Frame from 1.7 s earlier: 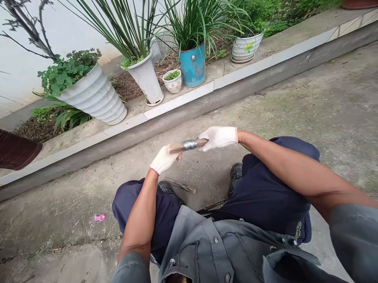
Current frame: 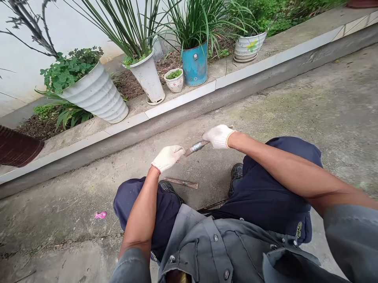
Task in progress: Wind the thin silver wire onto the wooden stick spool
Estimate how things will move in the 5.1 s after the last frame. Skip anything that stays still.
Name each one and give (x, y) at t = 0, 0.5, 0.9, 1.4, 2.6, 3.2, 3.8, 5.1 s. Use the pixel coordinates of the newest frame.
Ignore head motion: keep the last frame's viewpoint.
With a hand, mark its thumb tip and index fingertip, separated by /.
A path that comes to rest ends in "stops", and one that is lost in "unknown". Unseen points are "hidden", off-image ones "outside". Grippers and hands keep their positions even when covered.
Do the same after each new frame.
wooden stick spool wound with silver wire: (196, 147) (194, 153) (191, 134) (197, 160) (185, 125) (195, 143) (188, 126) (194, 142)
left hand: (184, 151)/(180, 160) (188, 154)/(187, 159) (189, 154)/(183, 164) (187, 153)/(182, 160) (181, 131)/(182, 137) (183, 142)/(180, 147) (187, 142)/(187, 148) (187, 148)/(185, 154)
right hand: (215, 144)/(210, 144) (209, 154)/(209, 152) (208, 136)/(205, 135) (212, 160)/(212, 157) (197, 132)/(200, 131) (211, 138)/(208, 139) (200, 130)/(202, 129) (208, 139)/(206, 138)

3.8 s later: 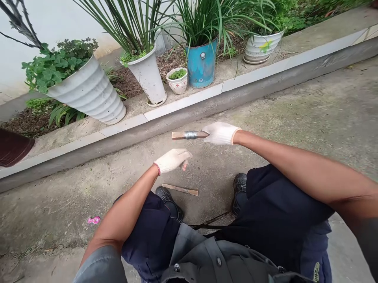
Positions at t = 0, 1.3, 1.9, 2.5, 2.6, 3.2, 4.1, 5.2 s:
wooden stick spool wound with silver wire: (191, 135) (198, 153) (192, 150) (201, 168) (203, 176) (194, 146) (196, 166) (200, 172)
left hand: (191, 155)/(190, 162) (189, 161)/(188, 168) (195, 162)/(193, 171) (191, 167)/(187, 174) (192, 167)/(189, 173) stops
right hand: (205, 141)/(207, 140) (214, 151)/(211, 150) (208, 157)/(209, 154) (220, 160)/(216, 162) (222, 168)/(219, 168) (215, 148)/(210, 145) (215, 167)/(214, 164) (218, 172)/(217, 169)

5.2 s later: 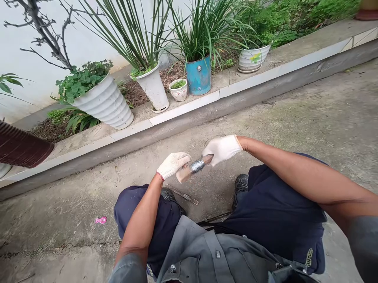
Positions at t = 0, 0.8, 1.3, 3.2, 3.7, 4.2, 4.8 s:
wooden stick spool wound with silver wire: (197, 166) (202, 173) (186, 153) (176, 150) (173, 149) (171, 147) (180, 146)
left hand: (190, 159)/(189, 165) (196, 172)/(196, 175) (187, 160)/(189, 153) (174, 148)/(170, 155) unknown
right hand: (213, 165)/(212, 163) (219, 166)/(216, 165) (197, 167)/(199, 161) unknown

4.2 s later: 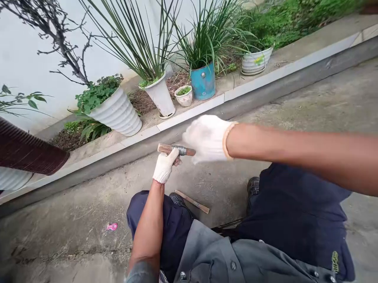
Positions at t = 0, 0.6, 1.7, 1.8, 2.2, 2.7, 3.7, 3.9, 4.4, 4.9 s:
wooden stick spool wound with silver wire: (180, 150) (189, 149) (209, 170) (203, 162) (202, 156) (203, 161) (201, 157) (207, 169) (199, 153) (209, 169)
left hand: (178, 149)/(176, 158) (189, 150)/(188, 156) (206, 169)/(205, 174) (203, 167)/(203, 171) (203, 173)/(205, 178) (203, 174)/(204, 180) (203, 171)/(205, 175) (200, 171)/(199, 178) (201, 166)/(203, 172) (202, 171)/(202, 178)
right hand: (196, 162)/(198, 147) (197, 161)/(202, 159) (225, 175)/(221, 172) (217, 170)/(216, 166) (209, 160)/(213, 158) (214, 165)/(215, 163) (213, 157)/(212, 156) (218, 164)/(216, 165) (209, 163)/(212, 162) (221, 164)/(219, 164)

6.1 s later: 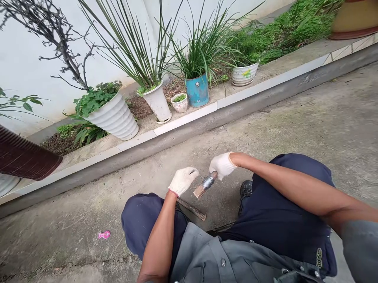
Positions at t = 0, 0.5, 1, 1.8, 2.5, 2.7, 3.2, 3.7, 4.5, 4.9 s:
wooden stick spool wound with silver wire: (208, 182) (196, 150) (207, 177) (197, 155) (208, 178) (199, 165) (200, 161) (207, 176) (204, 174) (200, 169)
right hand: (222, 179)/(221, 176) (205, 157)/(208, 156) (220, 174)/(218, 173) (209, 158)/(209, 157) (222, 180)/(221, 177) (211, 171)/(212, 169) (212, 160)/(211, 160) (221, 177)/(221, 174) (218, 171)/(216, 171) (213, 174)/(214, 171)

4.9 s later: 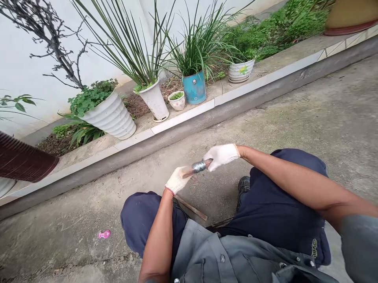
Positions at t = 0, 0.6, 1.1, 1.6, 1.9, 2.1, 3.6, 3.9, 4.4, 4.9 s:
wooden stick spool wound with silver wire: (198, 167) (197, 152) (204, 177) (193, 147) (200, 160) (202, 174) (194, 159) (195, 149) (204, 178) (192, 145)
right hand: (211, 171)/(212, 168) (208, 152)/(207, 152) (217, 177)/(217, 173) (203, 150)/(204, 149) (213, 157)/(211, 158) (215, 173)/(215, 171) (204, 165)/(207, 162) (205, 152)/(207, 151) (219, 176)/(218, 175) (200, 153)/(203, 152)

